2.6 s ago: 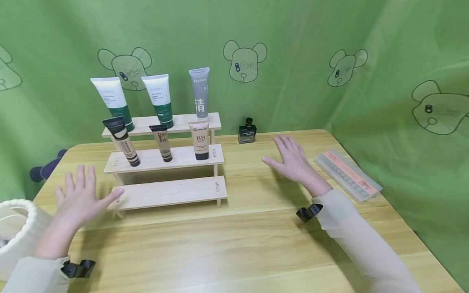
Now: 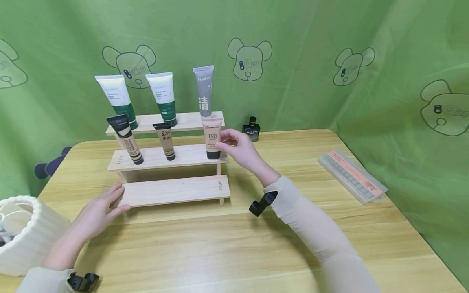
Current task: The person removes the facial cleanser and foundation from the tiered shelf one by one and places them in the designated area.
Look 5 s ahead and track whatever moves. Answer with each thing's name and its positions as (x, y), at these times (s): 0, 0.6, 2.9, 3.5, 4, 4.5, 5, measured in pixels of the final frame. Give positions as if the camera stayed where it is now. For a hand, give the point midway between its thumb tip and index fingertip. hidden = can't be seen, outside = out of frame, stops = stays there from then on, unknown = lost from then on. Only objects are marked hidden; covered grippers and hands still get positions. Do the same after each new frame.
pink BB cream tube: (213, 139) (248, 144) (249, 163) stops
right hand: (229, 141) (262, 148) (266, 155) (252, 134) (220, 131) (195, 137) (183, 143)

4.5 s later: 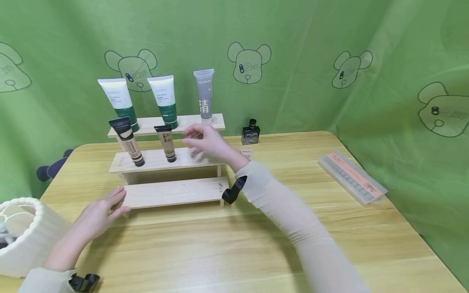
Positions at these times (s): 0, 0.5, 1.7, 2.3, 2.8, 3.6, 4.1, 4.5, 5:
small tan foundation tube: (167, 143) (167, 143) (179, 144) (219, 142) (255, 146) (272, 161) stops
right hand: (196, 139) (183, 145) (194, 145) (233, 145) (268, 148) (284, 159) stops

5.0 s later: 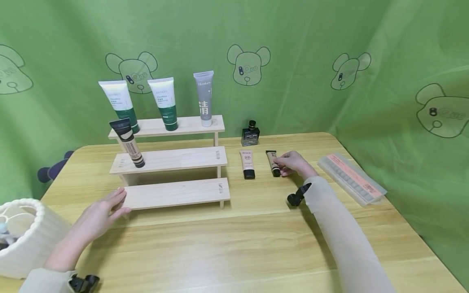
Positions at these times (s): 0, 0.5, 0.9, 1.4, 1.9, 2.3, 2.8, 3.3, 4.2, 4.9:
black and beige foundation tube: (129, 143) (129, 143) (129, 143) (129, 143) (129, 143) (129, 143) (129, 143) (128, 143) (150, 143) (215, 129)
right hand: (286, 162) (289, 156) (275, 139) (236, 135) (191, 145) (165, 148) (151, 147) (148, 150) (168, 150) (227, 139)

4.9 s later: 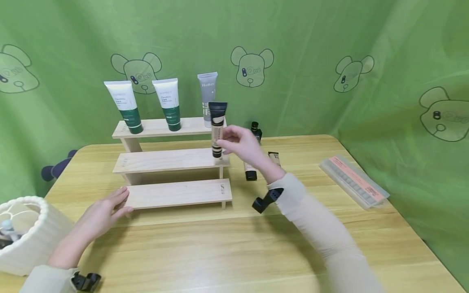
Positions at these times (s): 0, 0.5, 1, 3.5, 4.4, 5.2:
black and beige foundation tube: (218, 129) (267, 132) (299, 145) (301, 160) stops
right hand: (230, 140) (278, 140) (309, 150) (287, 126) (232, 102) (223, 109)

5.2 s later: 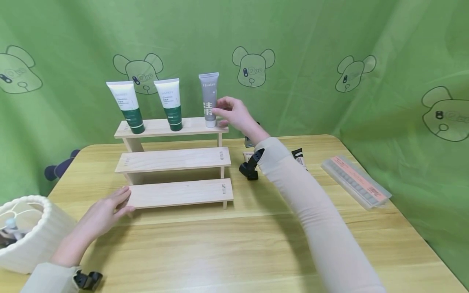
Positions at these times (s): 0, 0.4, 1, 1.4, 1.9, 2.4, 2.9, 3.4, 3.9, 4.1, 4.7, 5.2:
gray facial cleanser tube: (210, 99) (209, 100) (218, 106) (239, 131) (253, 178) (257, 205) stops
right hand: (225, 109) (225, 109) (232, 115) (253, 139) (267, 183) (273, 208) (275, 209) (274, 207) (277, 191) (275, 179) (256, 148) (223, 118)

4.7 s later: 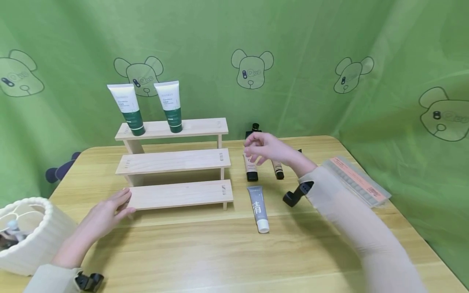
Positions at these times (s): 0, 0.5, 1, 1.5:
right hand: (255, 149) (222, 120) (195, 95) unknown

